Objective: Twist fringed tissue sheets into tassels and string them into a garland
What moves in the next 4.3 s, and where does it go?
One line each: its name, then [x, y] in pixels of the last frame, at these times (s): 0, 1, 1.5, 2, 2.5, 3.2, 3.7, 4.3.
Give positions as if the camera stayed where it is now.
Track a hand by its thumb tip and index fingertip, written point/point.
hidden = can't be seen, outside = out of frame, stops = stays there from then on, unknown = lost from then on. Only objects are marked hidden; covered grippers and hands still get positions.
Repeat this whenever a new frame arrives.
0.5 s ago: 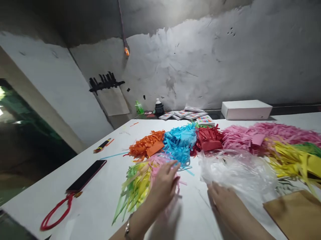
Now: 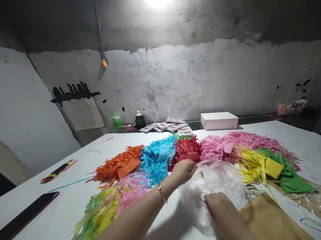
red fringed tissue sheet: [189, 155] [202, 211] [197, 221] [200, 231] [196, 232] [195, 235] stops
left hand: [196, 171]/[196, 172] [196, 193]/[202, 189] [193, 200]/[193, 203] [206, 227]/[201, 216] [196, 207]/[200, 219] [197, 208]/[203, 218] [198, 210]/[204, 219] [198, 211]/[206, 216]
right hand: [211, 201]/[204, 203] [208, 203]/[198, 195] [196, 209]/[193, 208] [193, 213]/[201, 219] [199, 206]/[197, 212] [200, 207]/[198, 215] [200, 210]/[199, 217] [200, 210]/[200, 218]

